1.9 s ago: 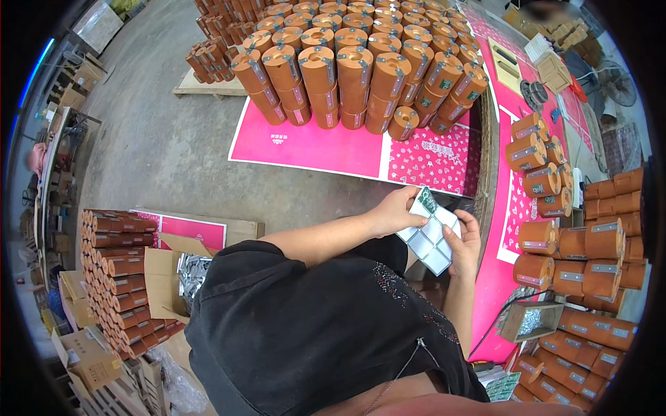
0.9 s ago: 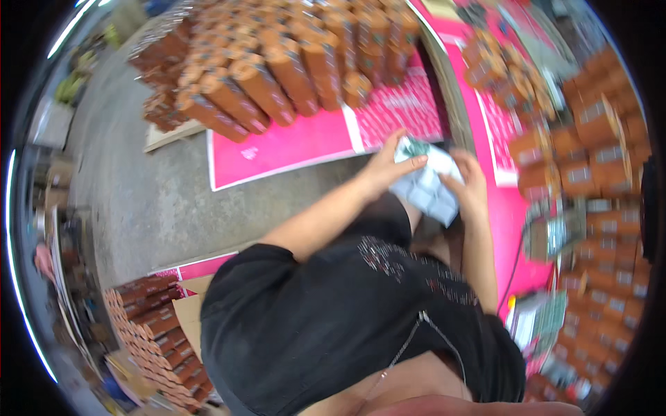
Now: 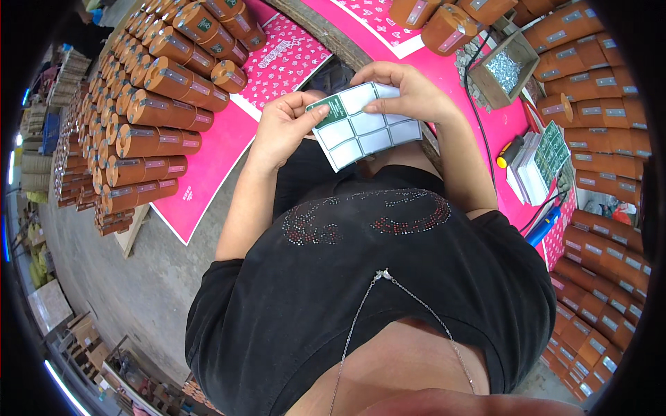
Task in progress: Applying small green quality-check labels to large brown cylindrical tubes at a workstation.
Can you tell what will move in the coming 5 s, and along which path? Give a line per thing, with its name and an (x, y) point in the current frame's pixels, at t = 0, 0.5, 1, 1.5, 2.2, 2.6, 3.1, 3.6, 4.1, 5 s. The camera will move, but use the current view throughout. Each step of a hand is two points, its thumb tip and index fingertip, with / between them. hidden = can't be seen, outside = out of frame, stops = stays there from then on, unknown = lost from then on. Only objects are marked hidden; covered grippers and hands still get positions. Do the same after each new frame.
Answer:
nearly empty white label backing sheet: (364, 126) (371, 139) (376, 114) (340, 110) (287, 106) (330, 121) (326, 149) (372, 165) (375, 150) (375, 42)
small green label: (327, 110) (340, 114) (349, 105) (339, 95) (339, 97) (339, 98) (376, 71) (405, 55) (409, 83) (470, 87)
left hand: (323, 107)/(327, 102) (338, 111)/(339, 112) (338, 114)/(345, 118) (328, 102)/(331, 96) (328, 102)/(328, 101) (322, 106)/(326, 110) (285, 108)/(283, 113) (408, 98)/(410, 102) (407, 86)/(410, 86) (418, 26)/outside
right hand: (368, 107)/(354, 83) (364, 108)/(359, 102) (372, 60)/(368, 44) (346, 106)/(348, 91) (348, 110)/(345, 101) (358, 90)/(350, 94) (388, 77)/(373, 77) (416, 62)/(421, 56) (425, 95)/(428, 82) (477, 86)/(480, 86)

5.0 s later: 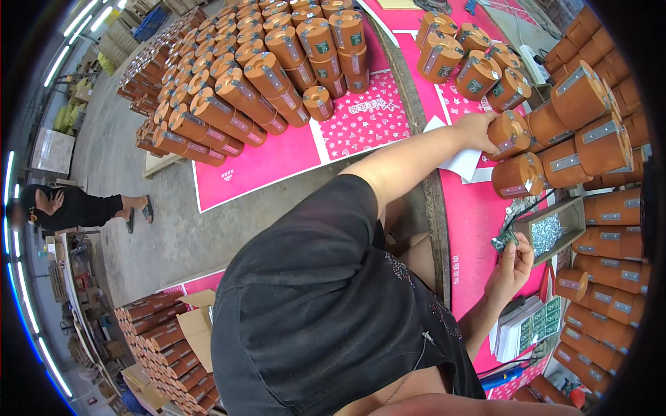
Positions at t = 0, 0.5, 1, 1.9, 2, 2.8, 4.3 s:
nearly empty white label backing sheet: (454, 152) (440, 145) (386, 238) (380, 253) (380, 254) (382, 265) (378, 245)
small green label: (504, 241) (506, 247) (480, 221) (458, 228) (458, 227) (453, 225) (429, 237)
brown cylindrical tube: (509, 134) (492, 126) (458, 196) (446, 215) (446, 215) (443, 223) (435, 221)
left hand: (496, 158)/(496, 117) (484, 129)/(485, 117) (439, 170)/(451, 185) (429, 192)/(444, 197) (428, 192)/(445, 198) (443, 236)/(444, 191) (429, 203)/(435, 176)
right hand: (509, 243)/(512, 245) (514, 252)/(517, 255) (495, 221)/(494, 217) (468, 225)/(470, 223) (467, 224)/(470, 223) (462, 225)/(466, 225) (432, 234)/(476, 187)

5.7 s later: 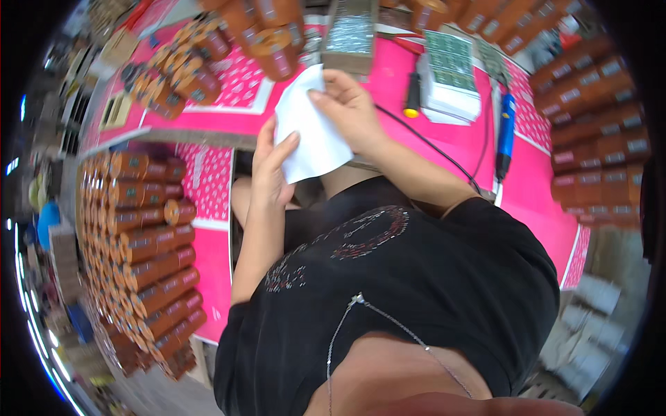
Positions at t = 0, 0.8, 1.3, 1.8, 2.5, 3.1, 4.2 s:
nearly empty white label backing sheet: (309, 127) (309, 127) (231, 135) (212, 151) (186, 175) (27, 280) hidden
left hand: (290, 133)/(281, 115) (298, 120)/(308, 112) (225, 142)/(246, 117) (180, 175)/(194, 141) (195, 179)/(186, 156) (33, 265)/(29, 276) unknown
right hand: (311, 96)/(308, 85) (286, 139)/(290, 122) (236, 124)/(224, 114) (216, 79)/(199, 69) (205, 187)/(170, 151) (204, 106)/(196, 95) outside

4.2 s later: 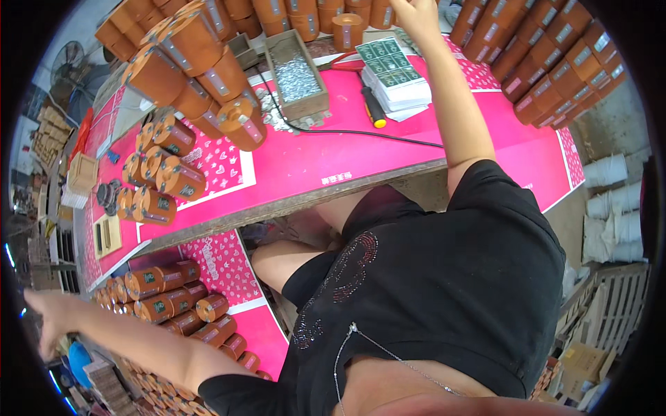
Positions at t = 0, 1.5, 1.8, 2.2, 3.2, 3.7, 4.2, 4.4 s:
sheet of green labels: (388, 62) (393, 61) (397, 4) (333, 110) (255, 226) (253, 222) (252, 216) (255, 213)
brown cylindrical tube: (241, 124) (241, 124) (241, 124) (241, 124) (274, 153) (285, 153) (283, 152) (290, 155)
right hand: outside (407, 33)/(409, 30) outside (325, 65)/(315, 50) (271, 146)/(264, 131) (277, 142)/(271, 137) (279, 148)/(266, 134) (298, 156)/(273, 136)

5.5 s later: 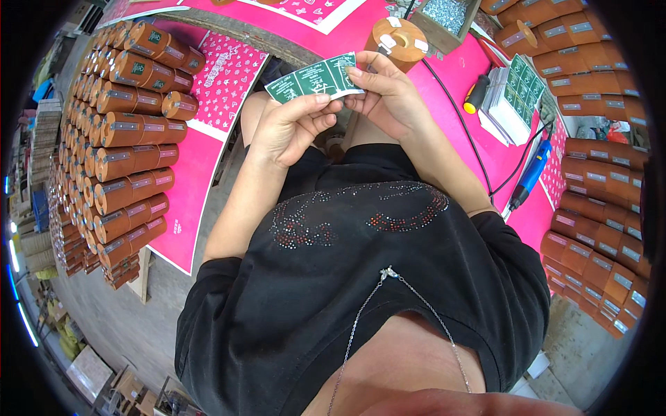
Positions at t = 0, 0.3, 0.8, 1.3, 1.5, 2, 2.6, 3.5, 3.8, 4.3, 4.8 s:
sheet of green labels: (314, 81) (324, 76) (296, 96) (291, 98) (297, 100) (292, 88) (267, 135) (321, 169) (326, 116) (337, 108) (330, 149)
brown cylindrical tube: (396, 44) (396, 44) (396, 44) (396, 44) (396, 44) (396, 44) (396, 44) (396, 44) (396, 44) (405, 55) (388, 93)
small green label: hidden hidden hidden hidden hidden (337, 111) (370, 81) (389, 121) (420, 94) (438, 83) (398, 98)
left hand: (317, 97)/(327, 86) (301, 93)/(319, 86) (316, 97)/(316, 89) (321, 102)/(318, 90) (326, 105)/(323, 92) (284, 91)/(287, 81) (266, 115)/(258, 119) (382, 128)/(383, 127) (379, 96)/(362, 48) (386, 60)/(374, 44) (375, 88)/(361, 73)
right hand: (353, 69)/(355, 55) (350, 68)/(365, 48) (336, 87)/(336, 80) (337, 104)/(335, 95) (342, 108)/(337, 100) (342, 105)/(334, 107) (390, 81)/(378, 82) (397, 119)/(398, 112) (423, 94)/(424, 91) (439, 79)/(438, 74) (398, 91)/(400, 89)

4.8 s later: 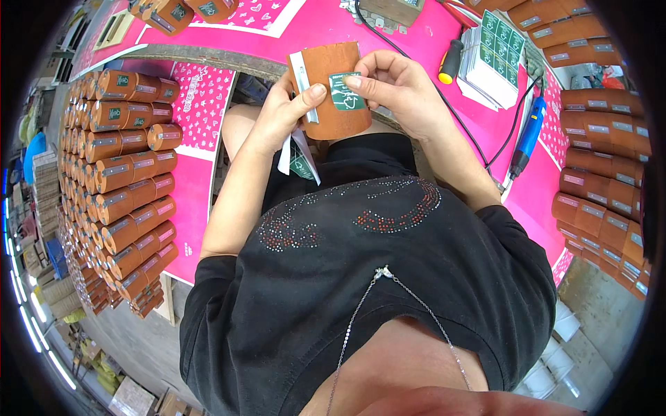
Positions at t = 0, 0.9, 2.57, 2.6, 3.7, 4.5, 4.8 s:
sheet of green labels: (298, 156) (302, 165) (240, 137) (236, 140) (285, 144) (259, 107) (261, 88)
brown cylindrical tube: (330, 90) (334, 93) (244, 15) (245, 5) outside stops
small green label: (347, 92) (345, 89) (252, 36) (251, 26) outside stops
brown cylindrical tube: hidden hidden outside outside hidden (325, 13) (336, 25)
left hand: (324, 86)/(317, 70) (339, 98)/(320, 64) (214, 77)/(219, 68) (208, 79)/(215, 70) (269, 118)/(275, 115) (237, 104)/(235, 100) (236, 88)/(232, 85)
right hand: (348, 83)/(353, 78) (342, 83)/(355, 79) (252, 33)/outside (249, 23)/outside unknown

